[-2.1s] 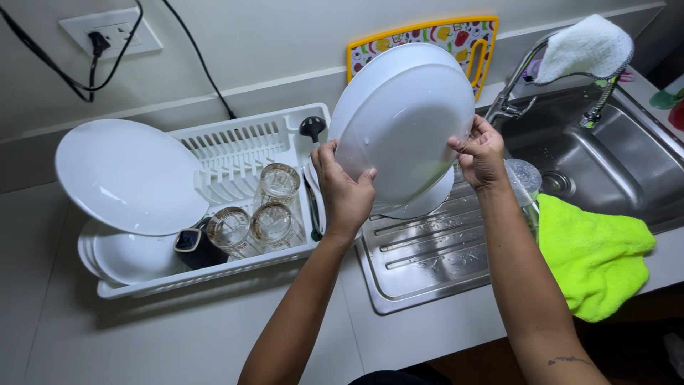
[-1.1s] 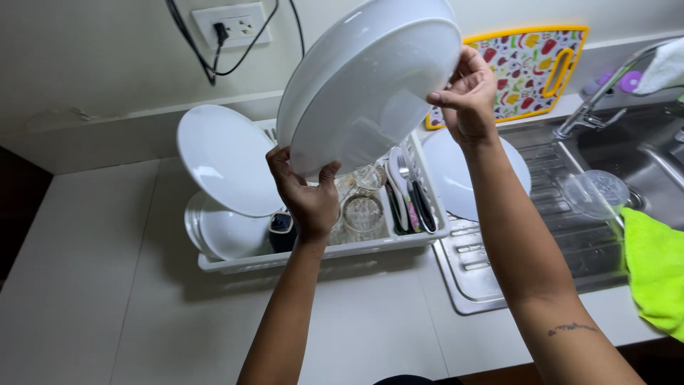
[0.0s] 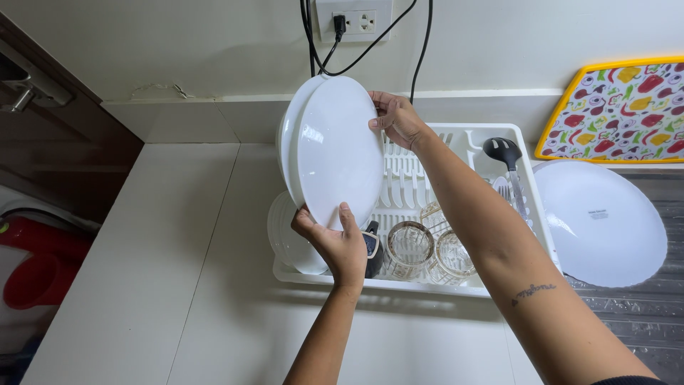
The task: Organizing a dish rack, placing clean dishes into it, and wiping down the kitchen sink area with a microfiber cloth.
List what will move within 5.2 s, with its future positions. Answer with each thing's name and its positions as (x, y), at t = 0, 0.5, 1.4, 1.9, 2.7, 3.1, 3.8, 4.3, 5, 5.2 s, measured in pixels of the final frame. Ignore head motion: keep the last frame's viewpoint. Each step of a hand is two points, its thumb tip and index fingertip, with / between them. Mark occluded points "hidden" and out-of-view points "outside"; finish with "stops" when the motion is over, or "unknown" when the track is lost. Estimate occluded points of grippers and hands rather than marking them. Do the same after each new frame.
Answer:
pair of smooth white plates: (338, 152) (341, 164) (345, 169) (322, 167) stops
stacked fluted white and lavender plates: (598, 222) (598, 222) (598, 222) (598, 222) (598, 222) (590, 209) (605, 216) (639, 214) outside outside
left hand: (342, 207)/(309, 201) (358, 206)/(311, 196) (369, 201)/(312, 177) (444, 221)/(390, 187) (641, 270)/(623, 237) (592, 239)/(530, 219) (584, 232)/(527, 221) (626, 226)/(571, 216) outside/(649, 213) outside/(625, 221)
right hand: (367, 125)/(358, 96) (367, 139)/(357, 119) (385, 161)/(384, 151) (457, 216)/(451, 191) (632, 238)/(622, 222) (626, 204)/(650, 189) (644, 200)/(651, 185) outside outside outside

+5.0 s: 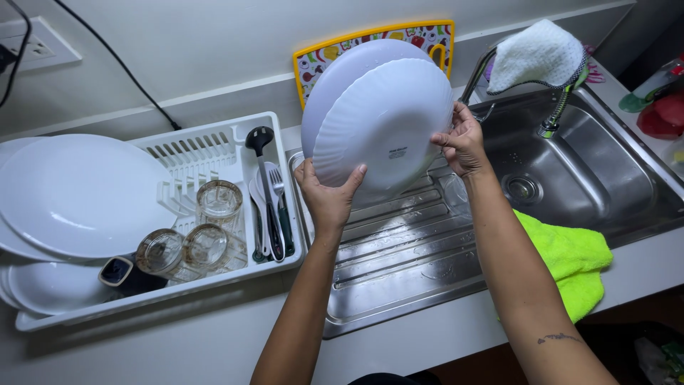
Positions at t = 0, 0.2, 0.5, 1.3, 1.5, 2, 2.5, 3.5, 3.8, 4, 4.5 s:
stacked fluted white and lavender plates: (377, 122) (369, 135) (344, 143) (95, 150) (83, 170) (102, 183) (125, 196) (119, 188) stops
left hand: (366, 168)/(328, 155) (354, 178)/(317, 167) (301, 187)/(285, 183) (37, 245)/(33, 251) (30, 253)/(33, 265) (36, 256)/(43, 269) (52, 250)/(55, 265) (109, 230)/(108, 247) (203, 237)/(196, 247) (261, 240)/(253, 242) (358, 213)/(348, 229)
right hand: (433, 139)/(446, 103) (423, 148)/(435, 114) (395, 152)/(409, 114) (115, 137)/(104, 82) (94, 146)/(76, 99) (99, 154)/(79, 120) (121, 165)/(107, 140) (189, 202)/(186, 192) (307, 238)/(306, 226) (373, 239)/(386, 223) (443, 201)/(493, 165)

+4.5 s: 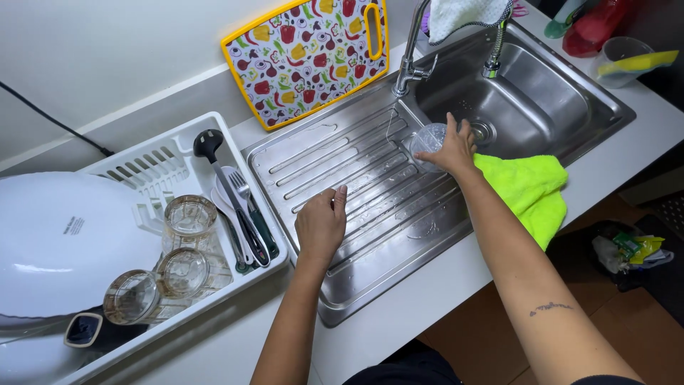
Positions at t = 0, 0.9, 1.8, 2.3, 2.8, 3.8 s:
clear plastic container: (431, 147) (197, 197) (147, 243) stops
neon green microfiber cloth: (526, 195) (526, 195) (526, 195) (514, 193) (478, 200) (347, 171)
left hand: (344, 186)/(337, 206) (183, 262)/(186, 253) (272, 266)/(262, 242) (422, 225)/(421, 211) (444, 178)/(437, 169) (350, 152)/(320, 132)
right hand: (416, 157)/(451, 111) (195, 219)/(199, 155) (349, 240)/(371, 205) (494, 218)/(516, 201) (473, 229)/(470, 194) (346, 202)/(351, 171)

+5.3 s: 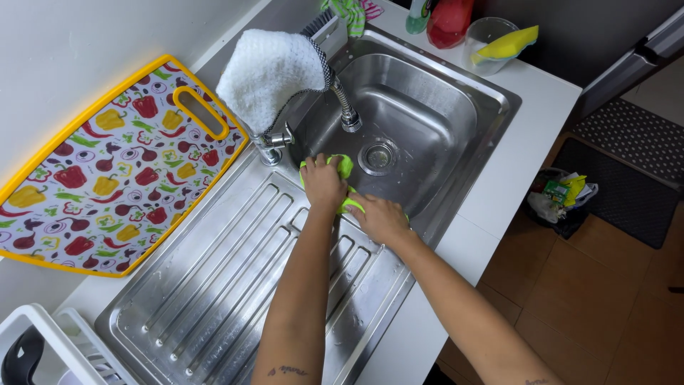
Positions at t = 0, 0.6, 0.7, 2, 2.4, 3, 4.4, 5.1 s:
neon green microfiber cloth: (347, 192) (249, 266) (240, 272) (341, 209) (398, 207) (457, 114) (443, 97) (427, 112)
left hand: (342, 186)/(340, 163) (247, 242)/(204, 234) (241, 249)/(197, 243) (350, 195)/(323, 174) (398, 208)/(381, 206) (436, 163)/(425, 144) (436, 104)/(433, 108) (420, 124)/(430, 122)
right hand: (350, 205)/(352, 193) (295, 287)/(276, 266) (288, 297)/(267, 275) (364, 244)/(367, 216) (411, 210)/(422, 204) (444, 126)/(427, 120) (410, 94)/(405, 107) (431, 164)/(431, 155)

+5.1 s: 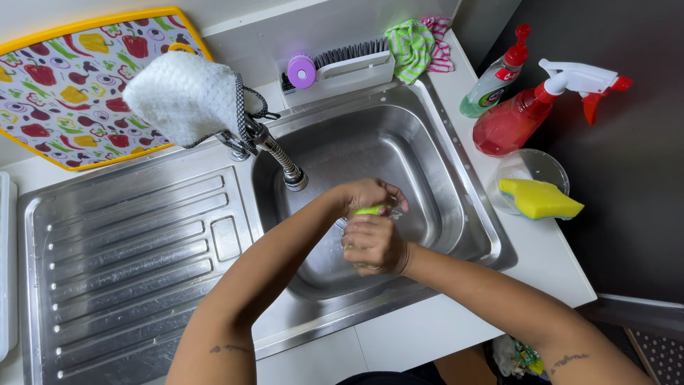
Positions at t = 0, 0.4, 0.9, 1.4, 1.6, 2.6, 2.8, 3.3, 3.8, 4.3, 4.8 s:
neon green microfiber cloth: (370, 212) (370, 210) (370, 208) (370, 205) (344, 209) (168, 295) (159, 264) (145, 212) (203, 171) (222, 206) (215, 238)
left hand: (397, 204)/(409, 209) (373, 209)/(377, 208) (372, 199)/(375, 199) (341, 202)/(353, 208) (305, 221)/(304, 202) (118, 288)/(65, 277) (100, 251)/(56, 243) (87, 186)/(74, 190) (168, 159)/(149, 144) (187, 205)/(182, 190) (44, 268)/(43, 252)
right hand: (352, 257)/(355, 251) (331, 249)/(322, 246) (320, 246)/(316, 238) (376, 182)/(396, 172) (356, 216)/(364, 183) (144, 349)/(124, 317) (121, 316)/(106, 276) (97, 262)/(77, 228) (180, 194)/(165, 163) (193, 243)/(187, 205) (78, 208)/(72, 191)

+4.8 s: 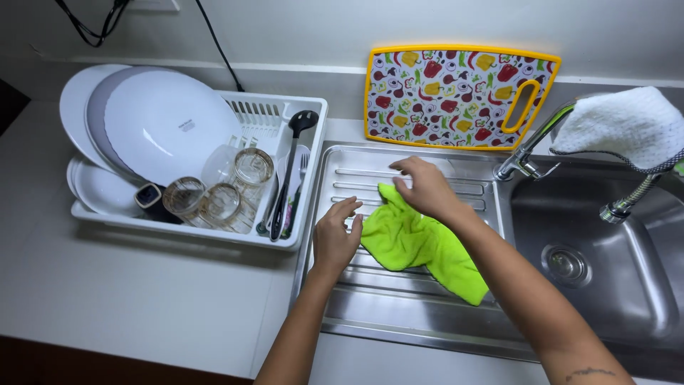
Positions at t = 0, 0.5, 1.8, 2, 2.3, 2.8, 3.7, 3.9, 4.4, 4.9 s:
neon green microfiber cloth: (422, 242) (422, 242) (422, 242) (422, 242) (422, 242) (449, 254) (468, 188) (473, 216) (471, 297) (519, 343)
yellow-rimmed vegetable-print cutting board: (457, 97) (438, 96) (289, 74) (287, 74) (275, 72) stops
left hand: (358, 216)/(361, 204) (332, 205)/(331, 187) (332, 204)/(332, 186) (333, 207)/(334, 188) (335, 208)/(336, 189) (339, 209)/(337, 191) (388, 230)/(384, 214) (402, 245)/(399, 228) (428, 297)/(430, 278) (558, 376)/(553, 329)
right hand: (394, 182)/(392, 168) (439, 91)/(452, 39) (287, 51)/(279, 42) (286, 48)/(277, 42) (280, 54)/(265, 32) (388, 255)/(380, 216) (460, 144)/(487, 125) (455, 193)/(470, 171) (469, 271)/(501, 254) (539, 378)/(541, 347)

